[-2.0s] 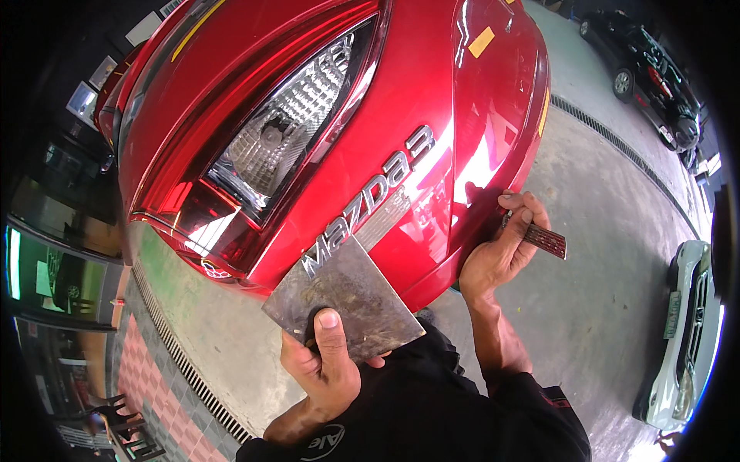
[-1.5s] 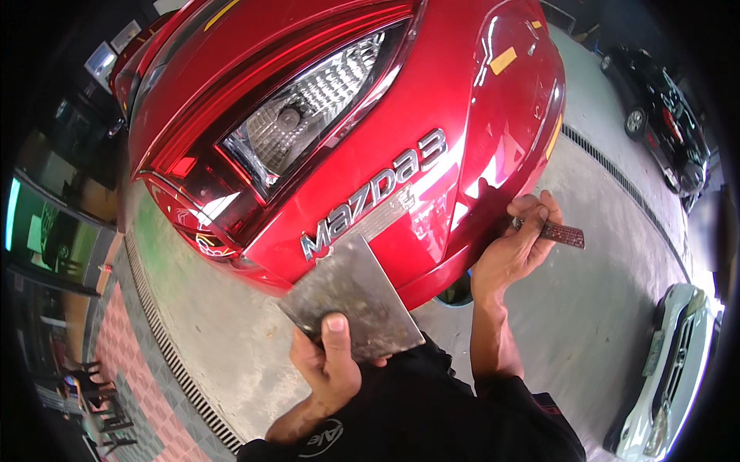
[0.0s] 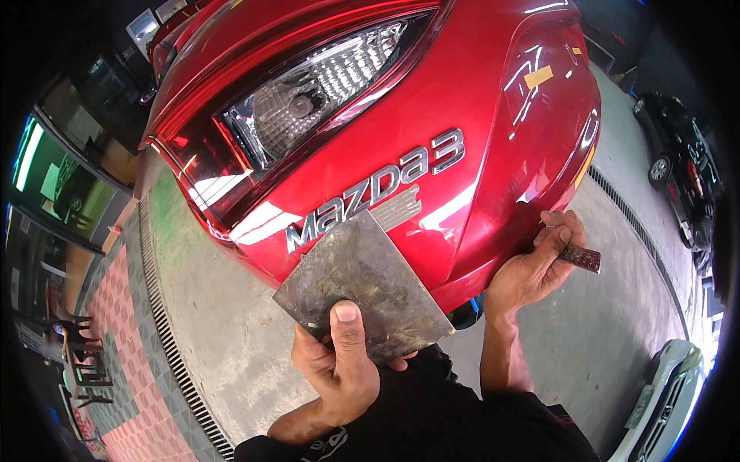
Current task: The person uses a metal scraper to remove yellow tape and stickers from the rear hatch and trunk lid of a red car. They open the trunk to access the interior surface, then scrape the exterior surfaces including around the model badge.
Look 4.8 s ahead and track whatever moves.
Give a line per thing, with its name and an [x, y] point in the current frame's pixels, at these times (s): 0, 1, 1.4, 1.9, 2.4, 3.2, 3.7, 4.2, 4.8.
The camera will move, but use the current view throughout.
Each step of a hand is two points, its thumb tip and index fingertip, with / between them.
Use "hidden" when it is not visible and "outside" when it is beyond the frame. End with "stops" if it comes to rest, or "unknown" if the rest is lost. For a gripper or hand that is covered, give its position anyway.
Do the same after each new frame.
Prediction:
square metal scraper: [361, 289] [373, 281] [369, 288] [373, 287] [375, 291] [411, 279] [413, 273] [403, 303] [390, 292]
small rectangular Skyactiv badge: [577, 255] [571, 258] [565, 254] [563, 259] [556, 252] [555, 253] [559, 258] [560, 250] [562, 252]
left hand: [344, 306]/[342, 276] [351, 294]/[354, 270] [346, 298]/[351, 285] [352, 292]/[354, 281] [348, 309]/[350, 288] [395, 295]/[393, 277] [394, 286]/[407, 278] [383, 318]/[382, 296] [368, 314]/[367, 291]
right hand: [568, 232]/[553, 217] [563, 235]/[554, 218] [555, 233]/[547, 219] [553, 235]/[546, 222] [547, 233]/[544, 217] [547, 233]/[543, 218] [552, 236]/[544, 222] stops

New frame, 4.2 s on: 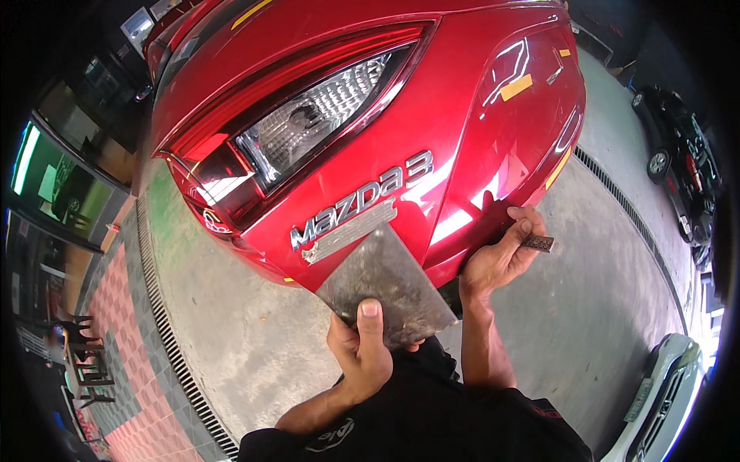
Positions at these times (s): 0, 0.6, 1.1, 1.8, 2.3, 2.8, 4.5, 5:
square metal scraper: [385, 289] [373, 279] [373, 271] [383, 271] [281, 307] [256, 276] [323, 284] [334, 279]
left hand: [366, 301]/[367, 283] [353, 298]/[353, 278] [358, 281]/[366, 268] [365, 288]/[370, 263] [266, 319]/[261, 291] [244, 273]/[251, 253] [306, 281]/[306, 260] [317, 279]/[315, 258]

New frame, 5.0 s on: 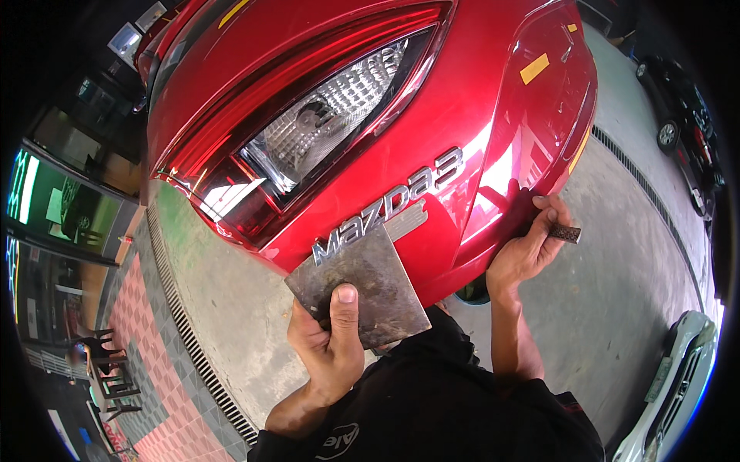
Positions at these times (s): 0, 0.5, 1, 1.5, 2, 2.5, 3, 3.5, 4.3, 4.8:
square metal scraper: [360, 288] [378, 285] [378, 276] [375, 276] [374, 275] [388, 274] [391, 274] [391, 275] [404, 268] [402, 269]
left hand: [342, 290]/[337, 266] [358, 297]/[353, 270] [374, 303]/[385, 298] [373, 304]/[381, 295] [367, 305]/[364, 288] [375, 284]/[350, 267] [375, 288]/[357, 277] [381, 282]/[351, 264] [394, 282]/[366, 256] [392, 283]/[365, 260]

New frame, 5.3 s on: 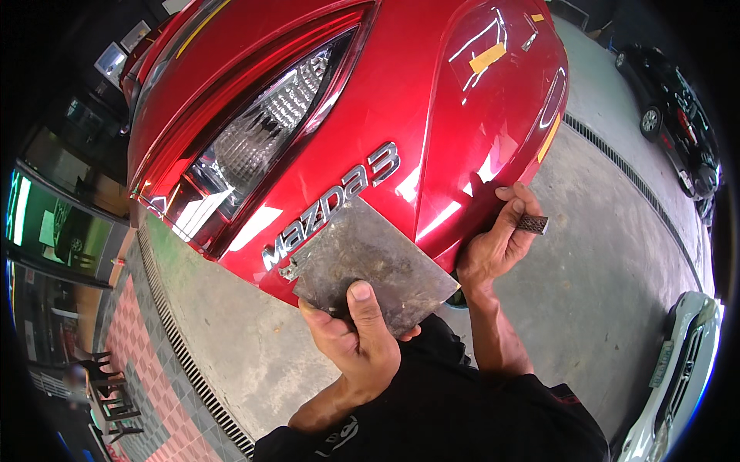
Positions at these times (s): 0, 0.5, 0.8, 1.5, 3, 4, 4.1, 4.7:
square metal scraper: [371, 266] [374, 259] [374, 257] [369, 260] [352, 330] [279, 173] [281, 172] [333, 165]
small rectangular Skyactiv badge: [532, 223] [533, 222] [526, 221] [535, 221] [521, 221] [518, 230] [518, 231] [513, 234]
left hand: [358, 279]/[332, 262] [360, 272]/[339, 257] [361, 271]/[338, 253] [355, 271]/[331, 246] [336, 343]/[308, 313] [287, 151]/[261, 103] [291, 151]/[266, 104] [331, 154]/[334, 102]
right hand: [519, 204]/[516, 187] [520, 204]/[516, 186] [517, 202]/[511, 186] [521, 202]/[515, 185] [510, 205]/[506, 188] [506, 211]/[504, 193] [506, 212]/[504, 194] [500, 214]/[500, 199]

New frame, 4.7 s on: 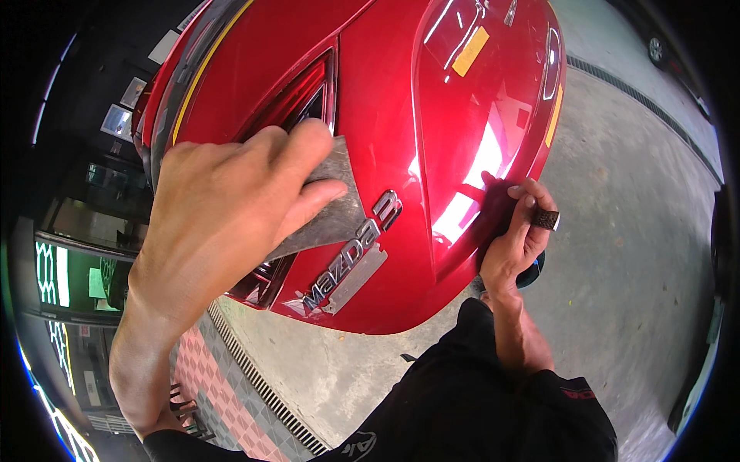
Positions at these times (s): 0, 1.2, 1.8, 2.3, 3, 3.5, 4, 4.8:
square metal scraper: [321, 208] [234, 339] [388, 320] [392, 301] [395, 290] [386, 292] [402, 295] [395, 294]
left hand: [318, 195]/[301, 144] [208, 341]/[167, 297] [361, 339]/[353, 316] [366, 319]/[356, 298] [371, 306]/[359, 285] [363, 306]/[352, 282] [378, 309]/[368, 286] [356, 300]/[351, 273]

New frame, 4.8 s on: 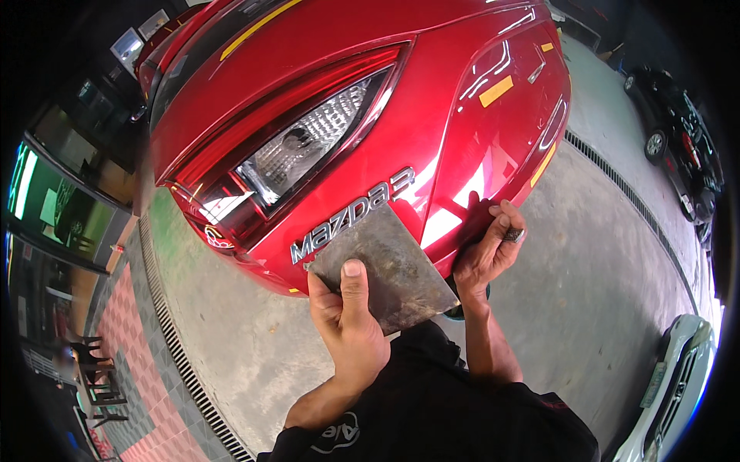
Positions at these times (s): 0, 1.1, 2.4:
square metal scraper: [384, 268] [371, 267] [361, 289]
small rectangular Skyactiv badge: [513, 234] [508, 237] [405, 253]
chrome Mazda 3 emblem: [354, 215] [354, 215] [360, 261]
left hand: [349, 263]/[345, 240] [341, 272]/[335, 253] [343, 295]/[329, 271]
right hand: [505, 218]/[498, 207] [501, 217]/[496, 208] [397, 223]/[374, 209]

